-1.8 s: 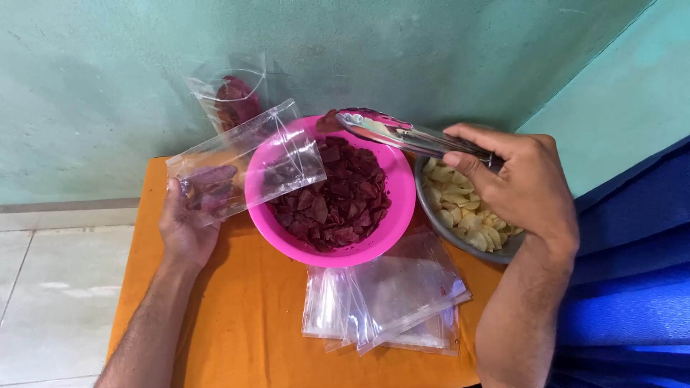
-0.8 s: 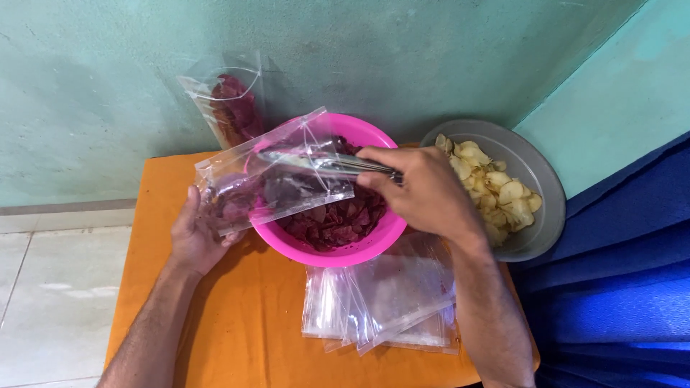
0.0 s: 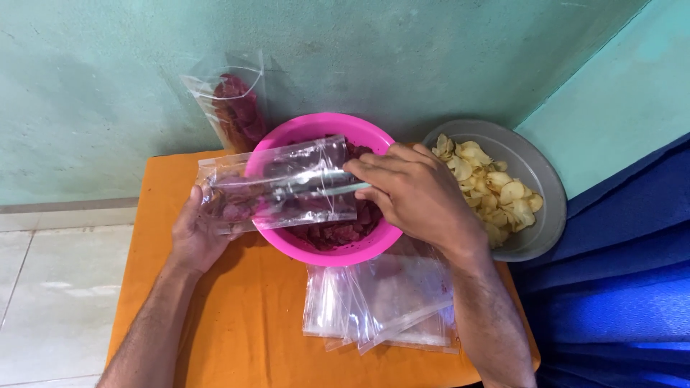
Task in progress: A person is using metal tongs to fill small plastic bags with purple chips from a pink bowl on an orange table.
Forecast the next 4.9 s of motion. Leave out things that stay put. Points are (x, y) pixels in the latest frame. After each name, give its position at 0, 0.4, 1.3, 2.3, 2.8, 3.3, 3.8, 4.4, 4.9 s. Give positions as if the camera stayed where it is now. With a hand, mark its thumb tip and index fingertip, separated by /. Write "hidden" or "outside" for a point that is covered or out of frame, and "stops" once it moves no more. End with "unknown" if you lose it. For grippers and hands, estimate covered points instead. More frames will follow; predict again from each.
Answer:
metal tongs: (323, 181) (309, 176) (396, 151) (368, 207) (393, 157) (333, 198) (400, 179) (378, 208) (375, 189)
clear plastic bag with a few purple chips: (276, 186) (279, 184) (243, 158) (239, 165) (240, 166) (235, 162) stops
left hand: (190, 177)/(236, 184) (196, 182)/(237, 191) (162, 170)/(194, 171) (155, 174)/(190, 181) (154, 174)/(191, 183) (151, 177)/(192, 175) (154, 168)/(195, 173) (153, 174)/(197, 169) (150, 171)/(198, 168)
right hand: (357, 194)/(344, 164) (339, 186)/(330, 163) (418, 168)/(416, 135) (383, 233)/(366, 192) (404, 181)/(398, 145) (346, 223)/(327, 185) (409, 205)/(401, 169) (387, 228)/(381, 199) (381, 204)/(382, 187)

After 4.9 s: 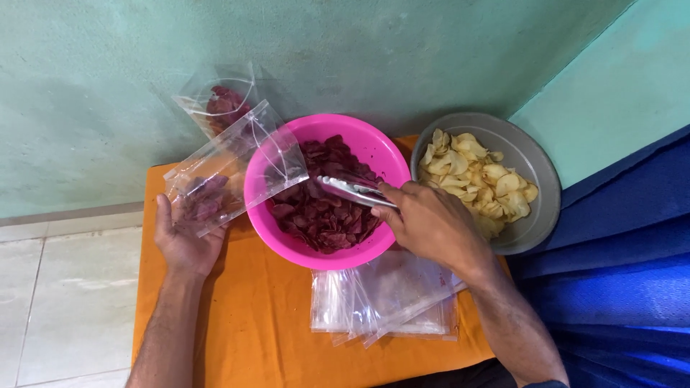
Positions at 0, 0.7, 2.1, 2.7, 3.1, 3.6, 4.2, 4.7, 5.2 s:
metal tongs: (372, 195) (382, 184) (391, 166) (395, 164) (382, 169) (315, 190) (302, 193) (367, 163) (387, 212)
clear plastic bag with a few purple chips: (236, 170) (237, 169) (240, 171) (239, 173) (252, 179) (274, 196) (278, 199) (242, 175) (221, 168)
left hand: (153, 192)/(199, 183) (155, 190)/(200, 179) (154, 191)/(198, 181) (153, 189)/(199, 186) (165, 189)/(208, 183) (196, 196)/(233, 188) (205, 203)/(238, 190) (164, 191)/(192, 185) (148, 193)/(193, 182)
right hand: (378, 211)/(378, 192) (385, 204)/(393, 186) (398, 186)/(401, 159) (404, 178)/(404, 157) (399, 184)/(399, 165) (339, 199)/(334, 182) (327, 203)/(319, 179) (381, 190)/(376, 143) (400, 232)/(391, 195)

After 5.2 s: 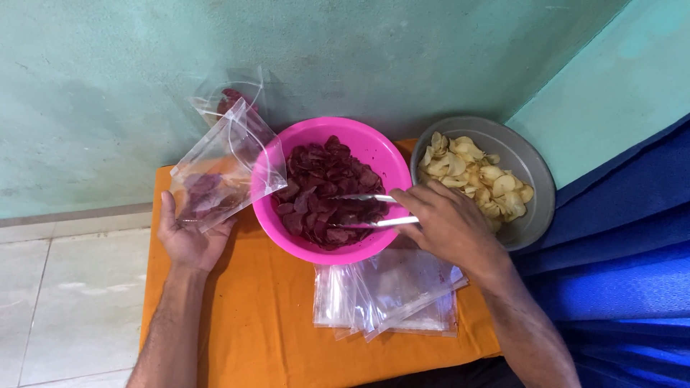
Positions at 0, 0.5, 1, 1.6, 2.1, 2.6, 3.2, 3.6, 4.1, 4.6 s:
metal tongs: (388, 210) (403, 166) (384, 159) (374, 166) (316, 179) (302, 188) (303, 191) (376, 173) (387, 214) (404, 182)
clear plastic bag with a few purple chips: (229, 168) (229, 170) (237, 173) (254, 175) (276, 189) (279, 194) (282, 196) (265, 184) (236, 171) (240, 172)
left hand: (159, 191)/(202, 181) (156, 189)/(203, 177) (159, 189)/(205, 179) (176, 182)/(215, 185) (198, 190)/(236, 193) (204, 193)/(240, 183) (231, 205)/(239, 184) (207, 195)/(229, 178) (175, 187)/(210, 193) (175, 186)/(209, 193)
right hand: (400, 229)/(391, 194) (408, 189)/(417, 156) (391, 174)/(393, 157) (393, 180)/(393, 163) (360, 189)/(339, 179) (338, 199)/(326, 191) (351, 200)/(329, 191) (422, 195)/(398, 164) (397, 236)/(392, 199) (413, 205)/(416, 171)

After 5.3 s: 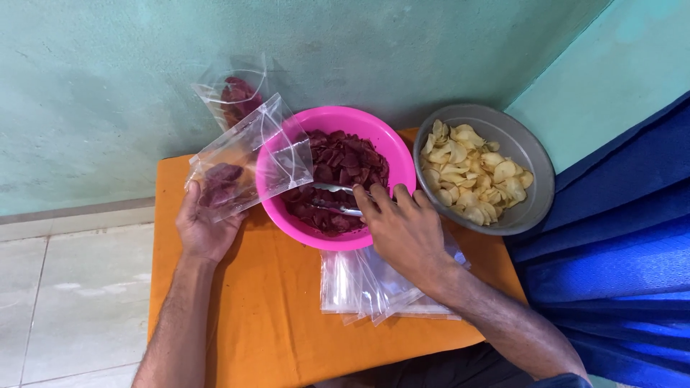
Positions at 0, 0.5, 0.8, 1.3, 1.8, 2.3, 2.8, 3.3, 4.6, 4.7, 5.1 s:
metal tongs: (351, 200) (373, 205) (402, 190) (396, 174) (357, 187) (343, 185) (360, 188) (347, 196) (343, 199) (343, 201) (338, 203)
clear plastic bag with a few purple chips: (251, 161) (252, 162) (257, 164) (262, 167) (283, 184) (287, 186) (286, 191) (287, 192) (289, 192) (289, 195) (292, 201)
left hand: (188, 173)/(221, 171) (189, 175)/(223, 174) (193, 175)/(226, 169) (197, 180)/(224, 171) (218, 187)/(249, 180) (225, 196)/(239, 167) (223, 191)/(241, 168) (223, 192)/(243, 176) (220, 188)/(252, 182) (220, 189)/(252, 183) (222, 195)/(247, 188)
right hand: (369, 216)/(359, 190) (386, 220)/(379, 195) (418, 204)/(413, 179) (419, 193)/(413, 172) (378, 200)/(371, 179) (365, 195)/(353, 189) (393, 201)/(379, 165) (378, 200)/(365, 185) (366, 220)/(355, 192) (367, 220)/(352, 195) (366, 221)/(353, 198)

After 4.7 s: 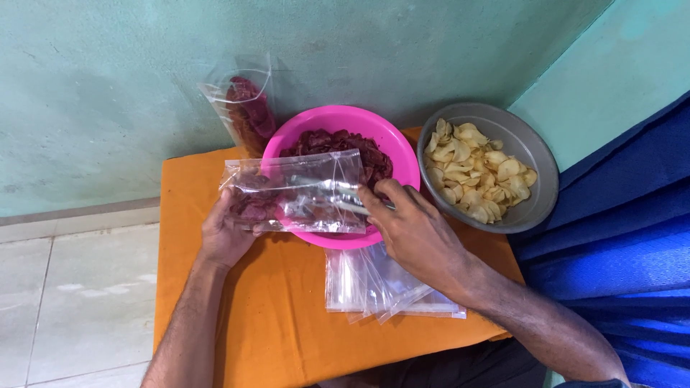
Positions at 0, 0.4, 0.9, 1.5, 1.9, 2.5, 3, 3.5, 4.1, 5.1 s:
metal tongs: (347, 199) (342, 201) (331, 198) (341, 190) (337, 189) (309, 199) (328, 200) (333, 204) (316, 201) (325, 200)
left hand: (224, 189)/(257, 182) (227, 194)/(251, 187) (230, 195)/(263, 188) (239, 196)/(246, 162) (237, 196)/(258, 174) (248, 202)/(252, 186) (239, 195)/(242, 192) (244, 193)/(249, 186) (254, 206)/(258, 188) (256, 211)/(261, 188)
right hand: (371, 218)/(357, 193) (370, 220)/(357, 197) (368, 224)/(351, 209) (374, 212)/(364, 184) (373, 214)/(361, 194) (351, 216)/(342, 215) (369, 218)/(354, 201) (371, 218)/(355, 203) (370, 215)/(348, 204) (367, 218)/(354, 204)

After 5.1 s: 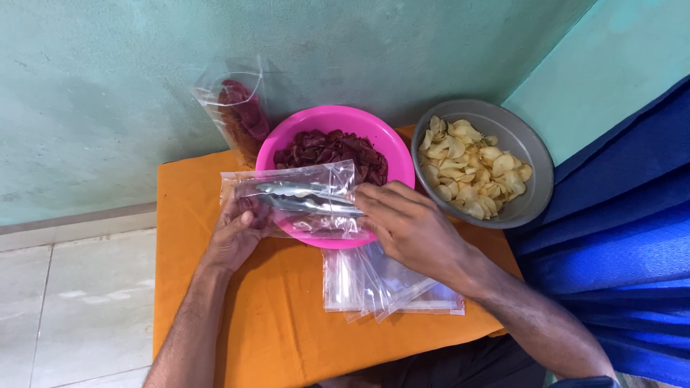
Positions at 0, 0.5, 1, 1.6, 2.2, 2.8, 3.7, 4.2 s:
metal tongs: (318, 199) (318, 207) (398, 176) (395, 202) (401, 180) (412, 167) (343, 191) (321, 197)
clear plastic bag with a few purple chips: (289, 202) (288, 200) (261, 175) (217, 155) (236, 165) (247, 170) (289, 195) (289, 200)
left hand: (251, 212)/(256, 189) (254, 214)/(262, 189) (221, 194)/(222, 179) (166, 195)/(186, 193) (177, 191)/(216, 165) (185, 189)/(212, 191) (203, 188)/(250, 202) (217, 195)/(257, 199)
right hand: (360, 216)/(347, 203) (357, 223)/(346, 203) (433, 206)/(425, 169) (401, 221)/(400, 192) (422, 192)/(418, 174) (426, 179)/(427, 163) (379, 201)/(372, 189) (347, 202)/(351, 196)

